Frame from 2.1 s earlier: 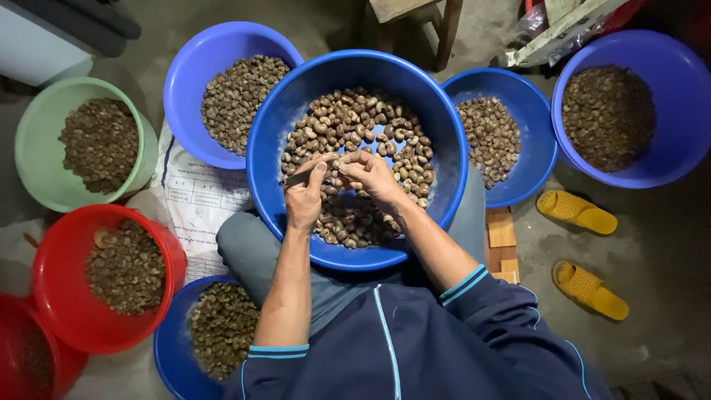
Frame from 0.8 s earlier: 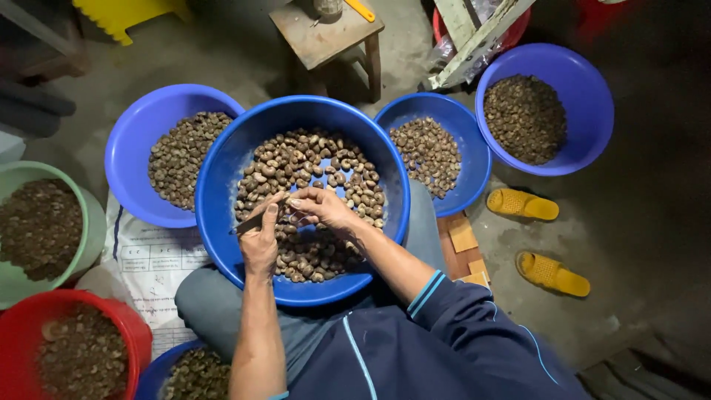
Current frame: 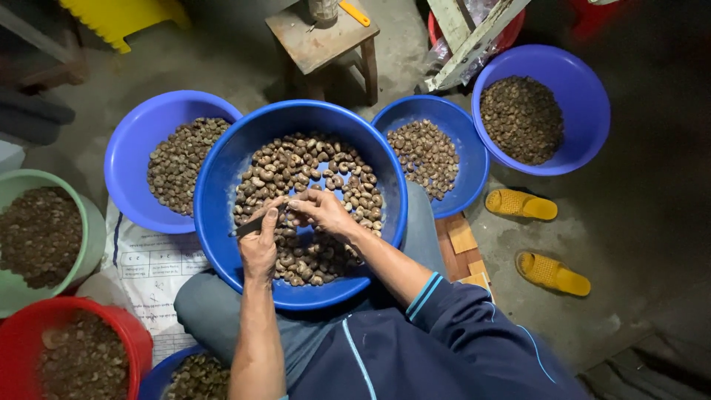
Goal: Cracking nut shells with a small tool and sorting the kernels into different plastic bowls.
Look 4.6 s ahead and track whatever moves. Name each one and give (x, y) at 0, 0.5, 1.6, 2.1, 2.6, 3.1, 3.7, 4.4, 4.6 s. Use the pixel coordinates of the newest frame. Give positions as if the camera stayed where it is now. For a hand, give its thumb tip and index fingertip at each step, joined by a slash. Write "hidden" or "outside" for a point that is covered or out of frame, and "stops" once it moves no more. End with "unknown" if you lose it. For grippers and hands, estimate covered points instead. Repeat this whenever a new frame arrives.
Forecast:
small dark knife: (256, 224) (251, 224) (215, 227) (223, 226) (257, 219) (254, 220) (258, 222) stops
left hand: (273, 210)/(278, 201) (266, 210)/(271, 203) (228, 211)/(227, 199) (237, 209)/(236, 199) (278, 207)/(278, 202) (278, 209)/(277, 204) (281, 209)/(281, 204) stops
right hand: (297, 204)/(294, 202) (298, 199)/(299, 200) (287, 249)/(275, 234) (285, 244)/(282, 234) (290, 211)/(286, 195) stops

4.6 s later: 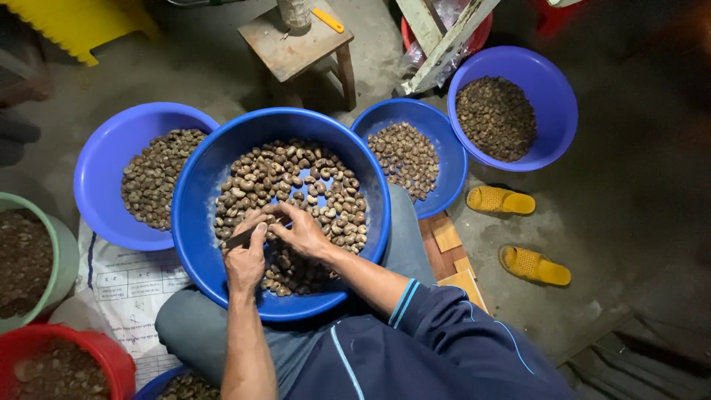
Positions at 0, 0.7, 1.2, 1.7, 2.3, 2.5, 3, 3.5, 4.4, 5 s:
small dark knife: (242, 238) (240, 239) (231, 239) (230, 240) (231, 240) (228, 239) (230, 240) (232, 238) (233, 238) (227, 238)
cashew nut: (270, 222) (269, 222) (264, 219) (264, 219) (263, 217) (262, 217) (265, 218) (266, 217) (270, 210) (283, 212)
left hand: (264, 225)/(265, 220) (264, 224)/(264, 218) (256, 222)/(257, 215) (254, 222)/(255, 213) (253, 222)/(253, 215) (252, 222)/(252, 213) (254, 220)/(254, 211) (257, 223)/(257, 214) (256, 220)/(257, 212) (250, 221)/(251, 215)
right hand: (270, 226)/(267, 210) (271, 225)/(268, 211) (268, 226)/(269, 213) (268, 224)/(267, 213) (270, 220)/(266, 214) (271, 219)/(268, 213) (271, 218)/(266, 206) (270, 220)/(267, 208) (273, 213)/(274, 209) (284, 214)/(288, 207)

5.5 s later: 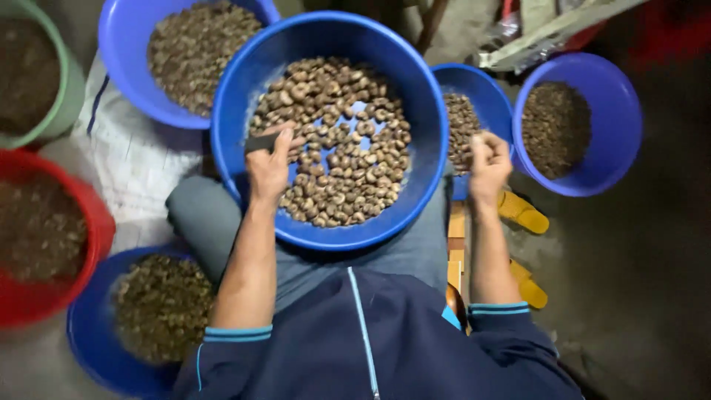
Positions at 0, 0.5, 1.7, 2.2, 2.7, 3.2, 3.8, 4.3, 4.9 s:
small dark knife: (264, 142) (266, 142) (287, 153) (285, 153) (286, 153) (286, 153) (280, 153) (285, 152) (287, 150)
left hand: (287, 134)/(291, 128) (286, 132)/(288, 126) (315, 144)/(320, 136) (310, 140)/(315, 134) (310, 143)/(316, 137) (311, 144)/(316, 138) (310, 143)/(314, 138) (312, 144)/(316, 138) (313, 143)/(318, 128)
right hand: (476, 140)/(482, 135) (418, 121)/(418, 108) (330, 138)/(323, 128) (324, 145)/(322, 134) (322, 144)/(320, 134) (322, 146)/(318, 134) (322, 145)/(318, 132) (315, 149)/(315, 134) (334, 135)/(319, 148)

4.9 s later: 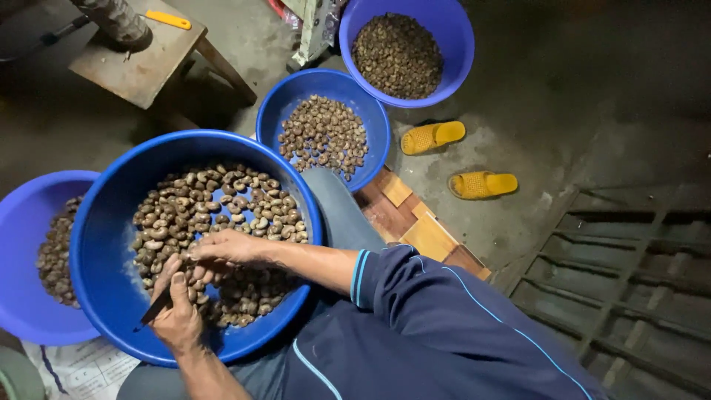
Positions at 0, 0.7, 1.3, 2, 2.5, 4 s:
left hand: (177, 277)/(172, 262) (167, 283)/(166, 273) (164, 282)/(164, 271) (165, 282)/(167, 275) stops
right hand: (193, 253)/(193, 271) (267, 173)/(261, 163) (254, 176)/(245, 168) (222, 269)/(216, 267) (192, 270)/(189, 262) (198, 269)/(194, 253)

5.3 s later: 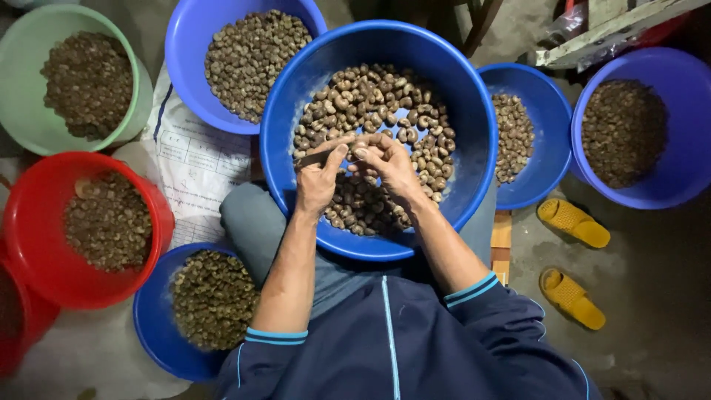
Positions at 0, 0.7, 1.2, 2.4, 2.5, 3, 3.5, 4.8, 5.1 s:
left hand: (346, 149)/(354, 145) (329, 141)/(334, 135) (336, 143)/(338, 136) (355, 154)/(359, 150) (359, 153)/(363, 149) (354, 151)/(359, 146) (355, 152)/(359, 149) (349, 150)/(355, 145) (355, 152)/(360, 148)
right hand: (358, 151)/(358, 139) (438, 133)/(444, 117) (488, 140)/(492, 124) (363, 155)/(362, 148) (362, 155)/(361, 145) stops

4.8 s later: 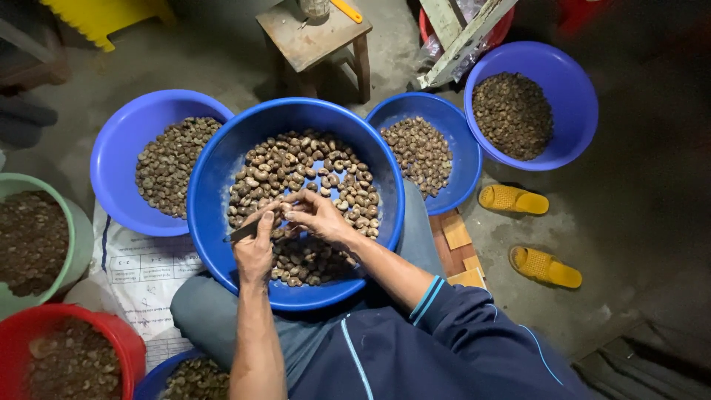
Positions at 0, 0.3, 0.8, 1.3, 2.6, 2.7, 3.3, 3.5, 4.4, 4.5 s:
right hand: (288, 215)/(286, 198) (292, 215)/(290, 201) (292, 207)/(286, 198) (289, 220)/(286, 201) (299, 245)/(293, 241) (300, 247)/(292, 244) (285, 241)/(287, 234) (292, 210)/(290, 212) stops

